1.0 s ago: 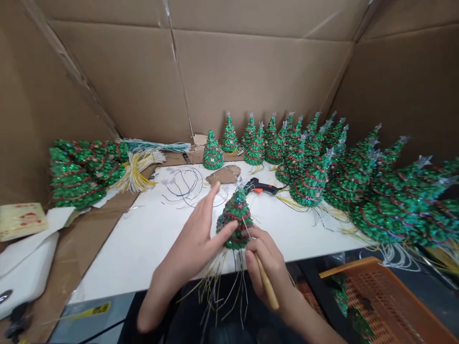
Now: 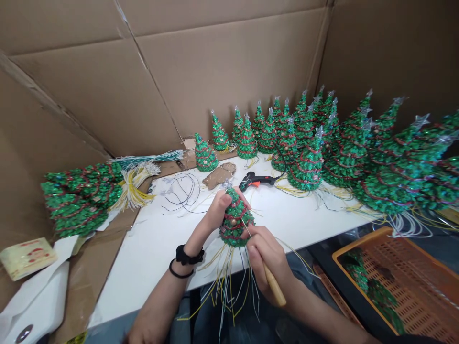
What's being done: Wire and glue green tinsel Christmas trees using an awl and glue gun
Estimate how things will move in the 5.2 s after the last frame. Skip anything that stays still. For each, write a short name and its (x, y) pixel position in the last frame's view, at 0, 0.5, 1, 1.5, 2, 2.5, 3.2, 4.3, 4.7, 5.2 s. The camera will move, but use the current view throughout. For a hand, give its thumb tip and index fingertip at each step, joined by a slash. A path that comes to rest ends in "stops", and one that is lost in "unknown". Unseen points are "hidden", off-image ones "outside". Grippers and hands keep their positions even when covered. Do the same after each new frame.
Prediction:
awl with wooden handle: (267, 272) (261, 274) (243, 270) (250, 267) (280, 254) (274, 263) (271, 268) (281, 246) (267, 237) (260, 234)
right hand: (251, 247)/(246, 259) (248, 246)/(243, 259) (239, 247)/(234, 259) (245, 247)/(238, 258) (269, 229)/(261, 237) (259, 240)/(251, 256) (256, 243)/(249, 258) (270, 226)/(261, 220) (252, 219)/(244, 213) (250, 216)/(240, 217)

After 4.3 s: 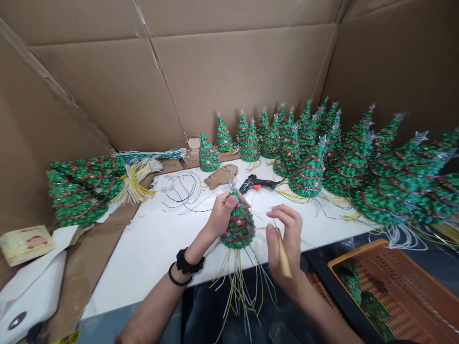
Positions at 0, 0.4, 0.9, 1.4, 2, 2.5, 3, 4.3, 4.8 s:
awl with wooden handle: (281, 248) (267, 239) (260, 236) (264, 233) (261, 233) (256, 228) (257, 224) (266, 230) (259, 218)
left hand: (237, 195)/(247, 209) (238, 195)/(246, 208) (238, 194)/(246, 207) (237, 194)/(244, 206) (237, 194)/(243, 206) (234, 191)/(237, 204) (234, 191)/(236, 202) (236, 192)/(239, 203) (234, 189)/(235, 201)
right hand: (270, 228)/(262, 221) (253, 220)/(245, 214) (251, 217)/(241, 218) (252, 216)/(249, 216) (249, 215)/(247, 214) (246, 217)/(242, 211) (245, 215)/(241, 208) (252, 213)/(246, 210) (244, 217)/(243, 210)

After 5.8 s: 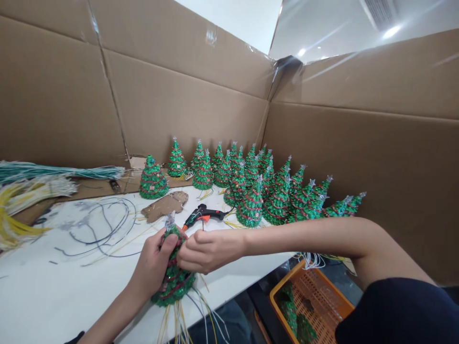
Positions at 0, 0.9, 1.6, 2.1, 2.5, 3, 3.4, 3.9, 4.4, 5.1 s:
green tinsel Christmas tree with wires: (173, 269) (174, 272) (168, 281) (167, 284) stops
awl with wooden handle: (204, 253) (220, 267) (207, 273) (205, 271) (207, 265) (207, 254) (204, 257) (205, 256) (202, 264) (204, 262)
left hand: (180, 230)/(175, 247) (180, 233)/(181, 246) (179, 237)/(180, 252) (179, 238)/(181, 252) (179, 238)/(178, 255) (178, 238)/(173, 255) (177, 239)/(172, 256) (175, 240)/(177, 253) stops
right hand: (184, 261)/(187, 255) (200, 261)/(200, 256) (192, 278)/(186, 264) (191, 277)/(185, 264) (193, 274)/(188, 263) (186, 274)/(182, 267) (186, 272)/(184, 265) (189, 274)/(184, 265) (180, 265)/(181, 267) (185, 272)/(184, 265)

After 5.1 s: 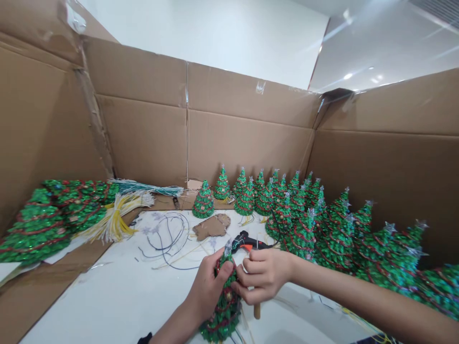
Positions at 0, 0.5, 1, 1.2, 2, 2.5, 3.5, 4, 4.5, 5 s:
green tinsel Christmas tree with wires: (224, 303) (221, 303) (222, 304) (222, 303) (224, 297) (228, 298) (220, 309) (220, 302) (221, 274) (220, 281)
awl with wooden handle: (257, 291) (255, 293) (255, 297) (255, 298) (259, 291) (264, 297) (253, 305) (249, 294) (246, 280) (249, 282)
left hand: (234, 258)/(232, 273) (234, 260)/(231, 273) (234, 261)/(232, 273) (234, 261)/(232, 273) (236, 257)/(233, 273) (238, 258)/(236, 273) (233, 260)/(228, 276) (229, 255)/(226, 270) (222, 254)/(221, 267) (222, 254)/(223, 266)
right hand: (238, 296)/(237, 288) (238, 296)/(236, 289) (237, 295)/(234, 287) (238, 297)/(235, 288) (239, 288)/(239, 286) (247, 282)/(242, 282) (247, 308)/(235, 290) (243, 298)/(234, 284) (230, 281)/(224, 281) (233, 287)/(228, 284)

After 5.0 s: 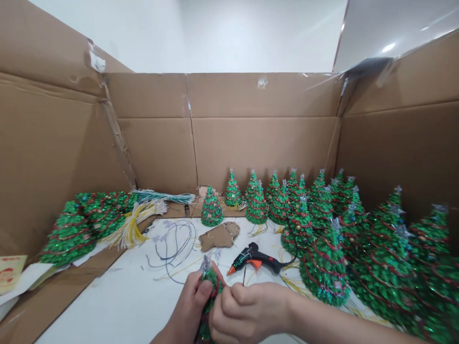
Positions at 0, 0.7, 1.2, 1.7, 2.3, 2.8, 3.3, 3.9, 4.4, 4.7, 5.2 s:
green tinsel Christmas tree with wires: (207, 308) (211, 326) (214, 325) (213, 327) (207, 315) (203, 313) (203, 311) (204, 307) (200, 308) stops
awl with wooden handle: (242, 315) (258, 322) (274, 329) outside outside outside outside outside outside outside outside
left hand: (208, 275)/(218, 287) (217, 278)/(226, 293) (222, 278)/(225, 295) (222, 278)/(232, 290) (196, 255)/(219, 282) (196, 253)/(217, 282) (198, 249)/(220, 278) (195, 242)/(213, 269) (191, 239)/(206, 266) (187, 242)/(203, 271) (191, 241)/(205, 270)
right hand: (218, 321)/(216, 314) (247, 295)/(233, 296) (252, 298)/(254, 308) (245, 321)/(245, 319) outside (220, 340)/outside outside outside outside outside outside

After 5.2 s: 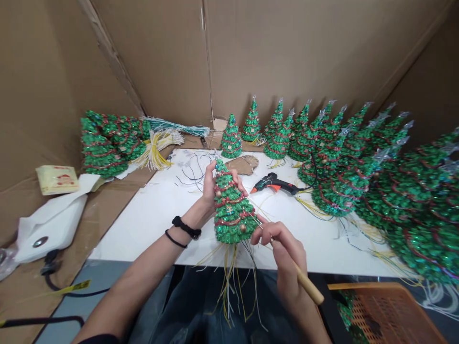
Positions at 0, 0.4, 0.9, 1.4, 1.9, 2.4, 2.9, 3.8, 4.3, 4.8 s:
awl with wooden handle: (293, 268) (294, 252) (298, 247) (297, 228) (294, 223) (280, 259) (270, 257) (289, 229) stops
left hand: (217, 159)/(233, 182) (217, 158)/(233, 182) (218, 162)/(232, 185) (219, 162)/(234, 186) (220, 166)/(233, 185) (223, 167)/(233, 182) stops
right hand: (273, 240)/(260, 251) (269, 227)/(260, 242) (271, 225)/(267, 243) (272, 217)/(274, 232) (274, 214)/(276, 230) (267, 237)/(263, 251) (262, 236)/(252, 242) (266, 214)/(269, 230) stops

